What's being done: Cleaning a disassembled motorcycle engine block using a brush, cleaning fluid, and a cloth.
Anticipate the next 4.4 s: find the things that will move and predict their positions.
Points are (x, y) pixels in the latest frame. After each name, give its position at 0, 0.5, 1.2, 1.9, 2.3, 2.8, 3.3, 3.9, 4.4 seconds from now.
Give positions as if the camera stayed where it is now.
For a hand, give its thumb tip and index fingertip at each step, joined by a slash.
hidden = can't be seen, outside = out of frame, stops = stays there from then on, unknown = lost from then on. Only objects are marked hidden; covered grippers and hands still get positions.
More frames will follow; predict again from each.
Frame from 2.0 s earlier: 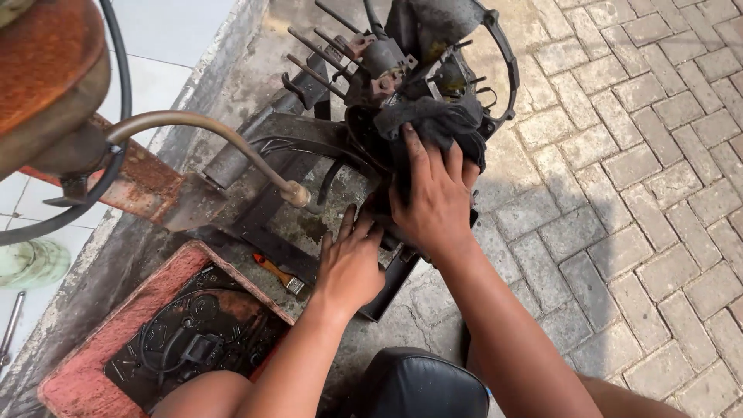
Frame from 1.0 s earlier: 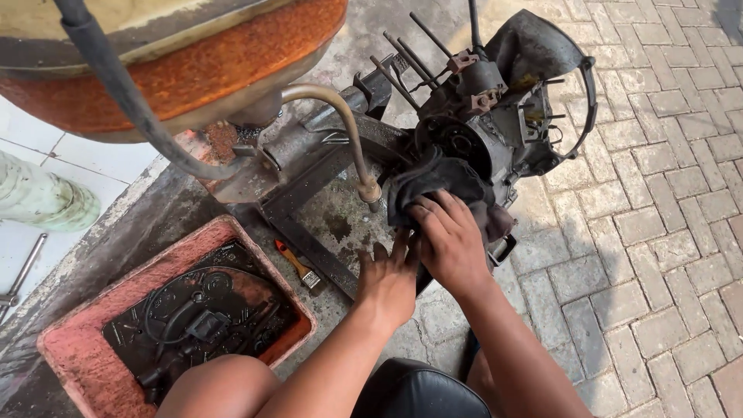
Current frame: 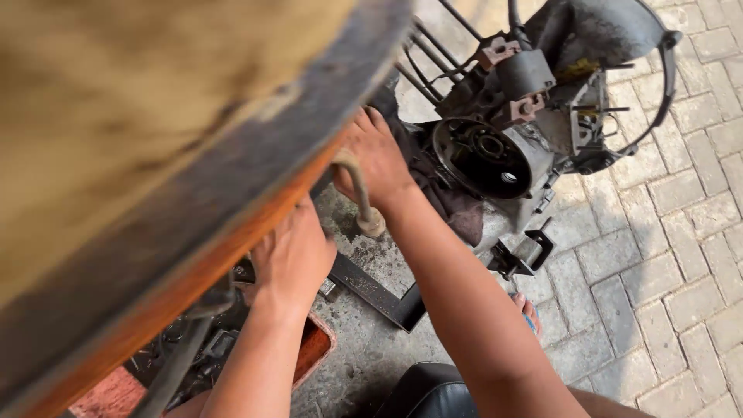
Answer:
dark cleaning cloth: (427, 172) (430, 186) (355, 211) (334, 171) (333, 170) (333, 175) (330, 203) (326, 187) (393, 188)
left hand: (329, 232)/(298, 179) (332, 228)/(305, 190) (317, 235)/(292, 173) (315, 232)/(298, 177) (319, 231)/(299, 175) (326, 229)/(306, 181) (313, 233)/(298, 176) (333, 243)/(300, 178) (310, 244)/(299, 176)
right hand: (326, 154)/(326, 116) (358, 152)/(365, 125) (353, 187)/(363, 182) (333, 183)/(337, 146) (337, 175)/(344, 144) (328, 170)/(335, 157) (318, 182)/(313, 163) (352, 172)/(355, 178) (394, 173)/(413, 179)

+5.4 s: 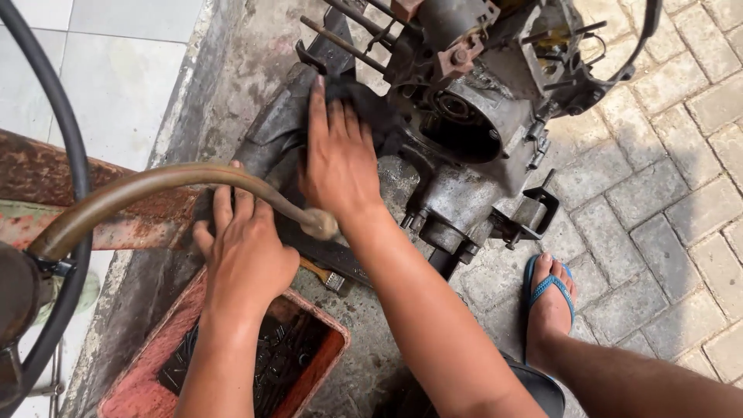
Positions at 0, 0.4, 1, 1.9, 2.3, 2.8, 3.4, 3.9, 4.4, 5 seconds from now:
dark cleaning cloth: (354, 107) (399, 151) (401, 155) (396, 143) (395, 135) (409, 158) (422, 125) (412, 186) (414, 197) (435, 227)
left hand: (275, 249)/(262, 193) (277, 253)/(260, 190) (270, 247)/(250, 185) (271, 244)/(250, 183) (265, 250)/(248, 186) (267, 249)/(249, 186) (259, 253)/(246, 188) (270, 245)/(247, 185) (268, 250)/(247, 189) (272, 245)/(245, 186)
right hand: (310, 155)/(324, 83) (354, 200)/(367, 153) (357, 228)/(394, 160) (368, 202)/(405, 134) (371, 182)/(403, 119) (377, 224)/(433, 146) (389, 164)/(414, 125) (385, 206)/(421, 158) (420, 200)/(443, 164) (432, 269)/(475, 236)

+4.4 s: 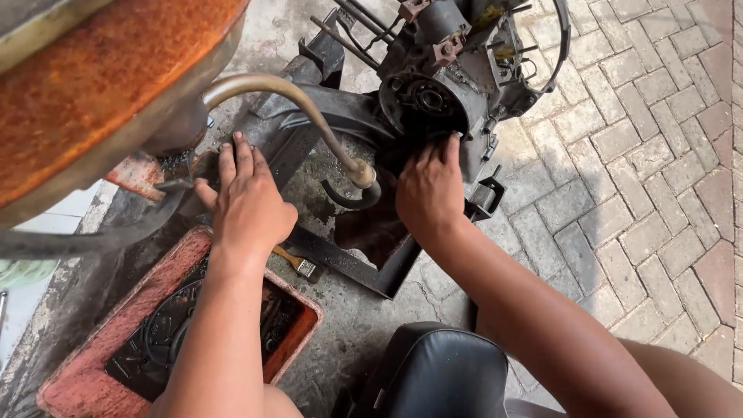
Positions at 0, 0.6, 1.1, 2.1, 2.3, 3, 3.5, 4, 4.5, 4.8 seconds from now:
dark cleaning cloth: (397, 180) (415, 203) (510, 200) (407, 194) (398, 208) (436, 169) (458, 221) (489, 154) (476, 163) (486, 163)
left hand: (272, 213)/(254, 159) (274, 210)/(252, 157) (286, 205)/(252, 147) (273, 210)/(254, 158) (273, 211)/(254, 159) (283, 203)/(254, 158) (276, 211)/(252, 162) (270, 219)/(256, 154) (269, 219)/(257, 153) (283, 209)/(258, 158)
right hand: (403, 181)/(421, 154) (413, 235)/(446, 213) (486, 244)/(533, 173) (367, 212)/(368, 201) (370, 239)/(365, 233) (381, 203)/(396, 162) (489, 207)/(496, 199) (490, 171)/(495, 146) (479, 155)/(502, 140) (505, 151)/(518, 142)

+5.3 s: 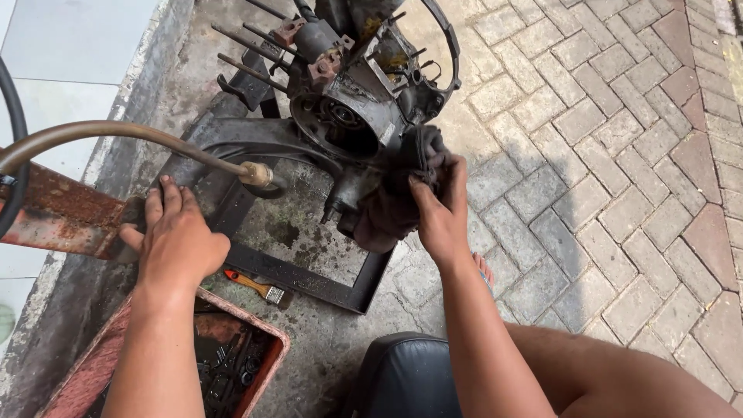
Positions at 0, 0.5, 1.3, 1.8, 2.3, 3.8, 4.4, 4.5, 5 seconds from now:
dark cleaning cloth: (404, 183) (400, 154) (378, 149) (359, 140) (342, 136) (419, 50) (468, 138) (462, 180) (417, 140)
left hand: (198, 245)/(180, 183) (195, 247)/(179, 185) (198, 243)/(181, 186) (207, 238)/(183, 194) (208, 234)/(182, 193) (215, 235)/(184, 189) (207, 241)/(183, 185) stops
right hand: (412, 176)/(428, 168) (383, 136)/(401, 116) (366, 147)/(388, 128) (364, 143)/(370, 140) (343, 131)/(350, 116) (381, 96)/(401, 59) (495, 159)/(496, 148) (501, 178)/(501, 179) (414, 175)/(422, 136)

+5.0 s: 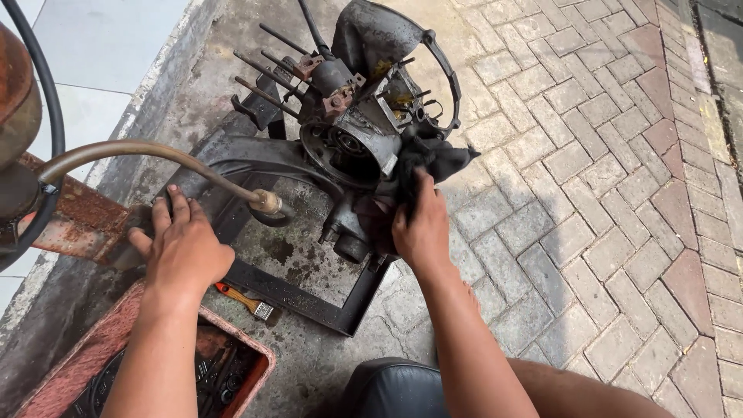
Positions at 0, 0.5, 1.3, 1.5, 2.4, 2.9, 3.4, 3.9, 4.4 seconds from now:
dark cleaning cloth: (416, 172) (412, 173) (370, 213) (366, 213) (365, 256) (382, 234) (398, 235) (401, 222) (428, 264)
left hand: (207, 250)/(188, 196) (207, 251)/(189, 196) (205, 251)/(186, 197) (215, 244)/(188, 206) (199, 252)/(187, 198) (193, 256)/(185, 198) (193, 255)/(186, 199) (202, 251)/(189, 199) (319, 271)/(321, 234)
right hand: (411, 204)/(420, 168) (382, 189)/(414, 153) (339, 251)/(350, 220) (323, 239)/(339, 210) (367, 233)/(410, 216) (362, 249)/(391, 225) (386, 240)/(402, 227) (395, 221)/(424, 196) (432, 236)/(454, 221)

